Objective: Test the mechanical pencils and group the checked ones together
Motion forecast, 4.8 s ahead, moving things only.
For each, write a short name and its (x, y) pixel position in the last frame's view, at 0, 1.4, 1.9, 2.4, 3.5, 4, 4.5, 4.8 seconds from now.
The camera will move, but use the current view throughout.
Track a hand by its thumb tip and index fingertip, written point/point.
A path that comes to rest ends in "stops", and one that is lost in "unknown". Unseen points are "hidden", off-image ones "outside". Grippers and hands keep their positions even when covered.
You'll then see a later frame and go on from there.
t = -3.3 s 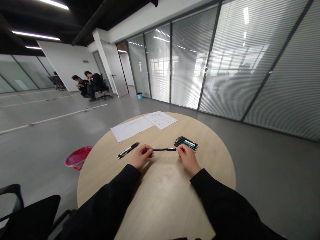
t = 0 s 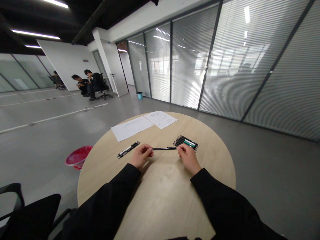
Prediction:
left hand: (153, 149)/(151, 150) (157, 153)/(155, 153) (157, 155)/(155, 157) (157, 151)/(153, 160) (155, 150)/(152, 158) (154, 150)/(154, 152) stops
right hand: (178, 147)/(178, 151) (176, 148)/(175, 149) (177, 148)/(176, 149) (176, 148)/(175, 149) (175, 150)/(175, 150) (175, 153)/(173, 154) stops

